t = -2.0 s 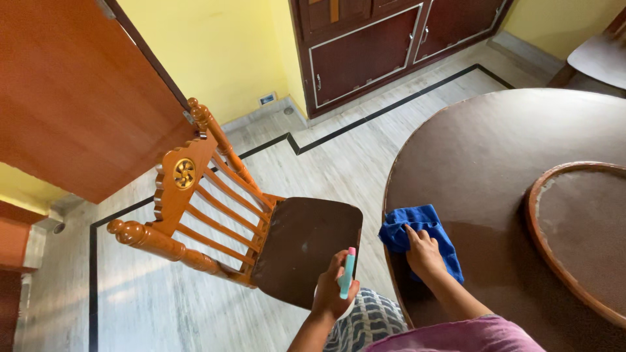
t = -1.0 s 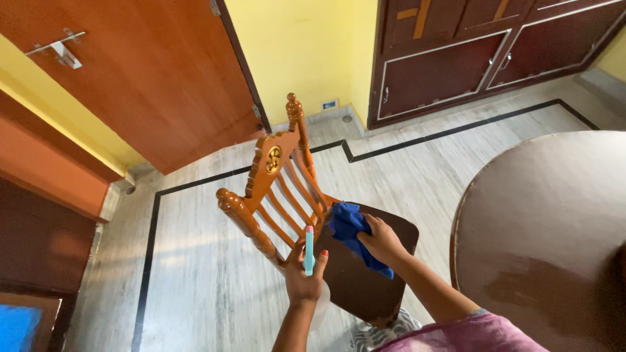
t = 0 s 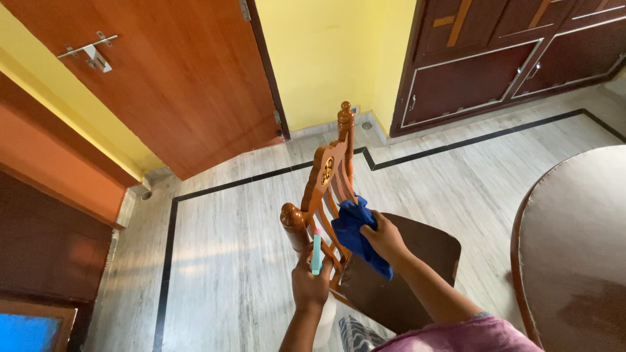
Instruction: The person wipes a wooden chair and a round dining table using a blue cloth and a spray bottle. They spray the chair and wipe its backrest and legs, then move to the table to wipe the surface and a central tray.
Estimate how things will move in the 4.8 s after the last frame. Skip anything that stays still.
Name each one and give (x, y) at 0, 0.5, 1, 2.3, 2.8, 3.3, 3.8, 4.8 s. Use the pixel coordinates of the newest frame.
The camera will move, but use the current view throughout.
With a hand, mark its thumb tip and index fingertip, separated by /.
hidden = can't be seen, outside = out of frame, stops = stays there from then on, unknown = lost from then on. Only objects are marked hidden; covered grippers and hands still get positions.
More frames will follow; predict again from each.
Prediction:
blue cloth: (359, 234) (357, 211) (333, 179) (327, 180) (331, 209) (330, 187) (333, 203) (327, 207)
spray bottle with teal and pink nozzle: (318, 264) (318, 258) (309, 240) (300, 246) (302, 248) (304, 246) (308, 244) (300, 237)
left hand: (328, 257)/(320, 244) (330, 254)/(319, 231) (322, 237)/(309, 201) (304, 246)/(279, 217) (308, 245)/(281, 218) (309, 244)/(284, 216) (313, 242)/(288, 215) (306, 235)/(281, 207)
right hand: (362, 228)/(365, 211) (365, 205)/(365, 201) (335, 180)/(342, 161) (312, 201)/(320, 184) (324, 214)/(314, 220) (322, 203)/(315, 205) (327, 217)/(320, 224) (325, 214)/(314, 224)

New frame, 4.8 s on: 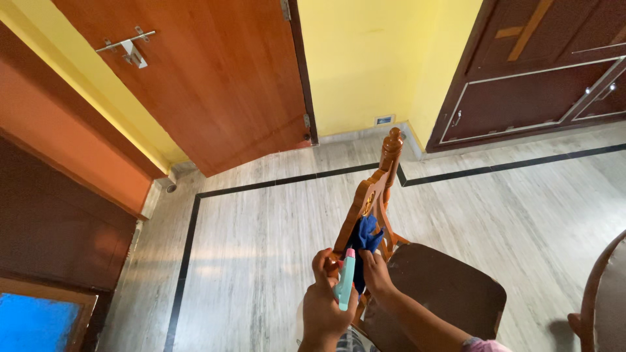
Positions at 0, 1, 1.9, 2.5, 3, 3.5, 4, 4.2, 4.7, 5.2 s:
blue cloth: (366, 241) (373, 227) (381, 199) (370, 213) (360, 244) (381, 212) (382, 210) (379, 224) (377, 241) (381, 240)
spray bottle with teal and pink nozzle: (343, 286) (352, 272) (335, 292) (332, 288) (335, 291) (339, 294) (341, 294) (342, 295) (354, 285) (358, 278)
left hand: (349, 284)/(323, 249) (354, 276)/(340, 232) (340, 294)/(321, 251) (337, 290)/(317, 247) (342, 291)/(319, 250) (344, 295)/(326, 253) (344, 295)/(325, 252) (348, 294)/(330, 252) (360, 286)/(343, 244) (363, 283)/(350, 239)
right hand: (363, 249)/(350, 259) (367, 259)/(360, 256) (381, 193)/(365, 200) (365, 214)/(355, 215) (351, 258)/(339, 261) (377, 212)/(367, 213) (377, 213)/(366, 213) (370, 230)/(356, 233) (361, 263)/(352, 261) (363, 262)/(357, 257)

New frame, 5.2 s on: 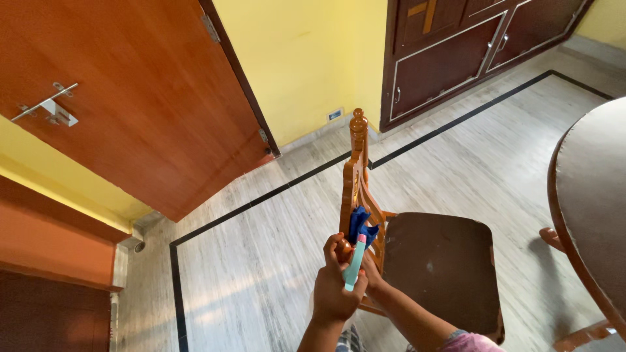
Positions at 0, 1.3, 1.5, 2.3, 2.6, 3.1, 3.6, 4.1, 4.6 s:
blue cloth: (362, 225) (359, 234) (360, 235) (365, 259) (368, 262) (354, 259) (347, 264) (355, 273) (379, 244)
spray bottle with teal and pink nozzle: (353, 269) (349, 268) (349, 268) (348, 276) (351, 281) (363, 332) (368, 322) (364, 297) (362, 276)
left hand: (359, 272)/(335, 233) (356, 270)/(334, 229) (355, 268)/(332, 229) (355, 275)/(328, 234) (359, 275)/(320, 235) (370, 326)/(358, 291) (377, 316)/(365, 291) (371, 292)/(358, 271) (367, 272)/(355, 256)
right hand: (351, 251)/(344, 248) (352, 245)/(344, 246) (351, 245)/(345, 243) (355, 261)/(349, 255) (360, 266)/(358, 263) (352, 262)/(348, 263) (344, 269)/(340, 274) (355, 297)/(353, 302) (387, 242)/(381, 241)

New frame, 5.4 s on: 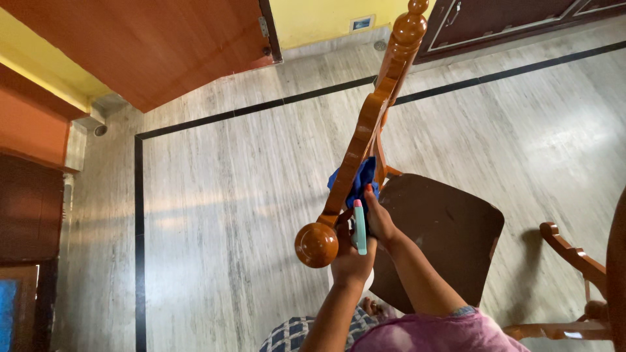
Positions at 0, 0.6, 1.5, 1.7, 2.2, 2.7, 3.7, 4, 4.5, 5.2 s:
blue cloth: (360, 182) (362, 194) (357, 192) (361, 202) (370, 168) (372, 178) (396, 156) (393, 143) (386, 173) (404, 164)
left hand: (370, 235)/(351, 212) (376, 229)/(360, 202) (371, 233)/(359, 205) (368, 231)/(359, 203) (364, 223)/(348, 194) (367, 229)/(357, 204) (374, 233)/(361, 206) (374, 232)/(362, 205) (374, 235)/(365, 208) (374, 241)/(368, 217)
right hand: (368, 189)/(350, 201) (359, 202)/(353, 208) (357, 201)/(354, 207) (355, 212)/(353, 207) (382, 166)/(360, 170) (367, 183)/(360, 187) (406, 155)/(399, 145) (380, 151)/(381, 138) (378, 179)/(380, 168) (417, 155)/(409, 151)

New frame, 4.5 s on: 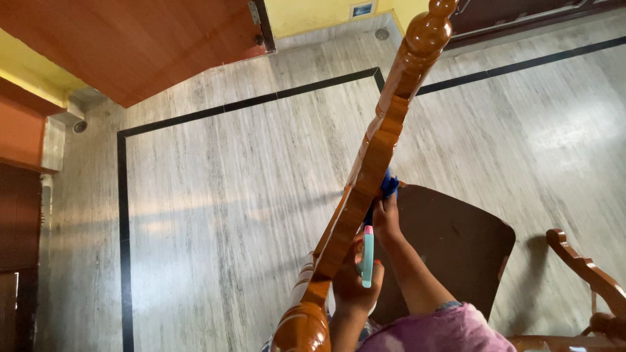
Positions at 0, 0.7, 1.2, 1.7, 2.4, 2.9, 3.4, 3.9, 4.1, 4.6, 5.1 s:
blue cloth: (387, 187) (407, 178) (406, 161) (394, 215) (473, 273) (482, 305) outside outside outside outside outside
spray bottle with teal and pink nozzle: (367, 262) (370, 267) (375, 263) (367, 262) (376, 284) (360, 295) (383, 307) (451, 323) (515, 344) outside outside
left hand: (374, 263)/(365, 232) (374, 267)/(367, 239) (380, 268)/(372, 236) (375, 262)/(368, 234) (388, 286)/(385, 247) (371, 304)/(375, 262) (396, 326)/(409, 273) (463, 345)/(482, 301) outside/(551, 318) outside outside
right hand: (378, 193)/(381, 180) (421, 169)/(412, 164) (388, 163)/(390, 152) (395, 203)/(393, 194) (490, 274)/(477, 266) (487, 305)/(482, 285) outside/(544, 345) outside outside outside outside

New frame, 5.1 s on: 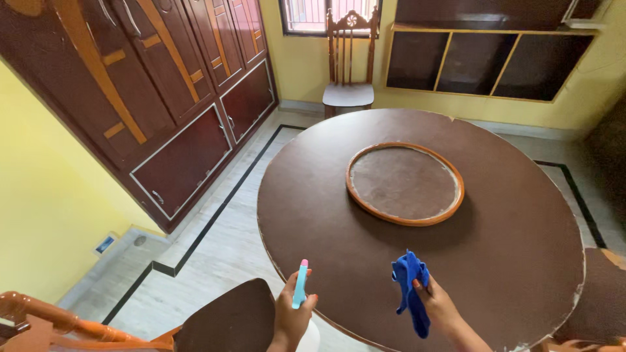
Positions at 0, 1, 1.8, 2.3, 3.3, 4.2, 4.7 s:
blue cloth: (412, 286) (404, 253) (379, 260) (381, 264) (384, 261) (460, 268) (377, 244)
spray bottle with teal and pink nozzle: (300, 295) (321, 264) (322, 260) (323, 246) (348, 229) (342, 230) (323, 228)
left hand: (311, 297)/(308, 273) (331, 264)/(329, 244) (333, 259)/(331, 238) (333, 247)/(333, 226) (359, 232)/(362, 217) (351, 233)/(355, 216) (334, 224)/(336, 212)
right hand: (415, 281)/(411, 270) (413, 252)/(413, 248) (374, 274)/(376, 261) (365, 293)/(365, 267) (366, 278)/(374, 255) (434, 267)/(455, 256) (360, 253)/(372, 236)

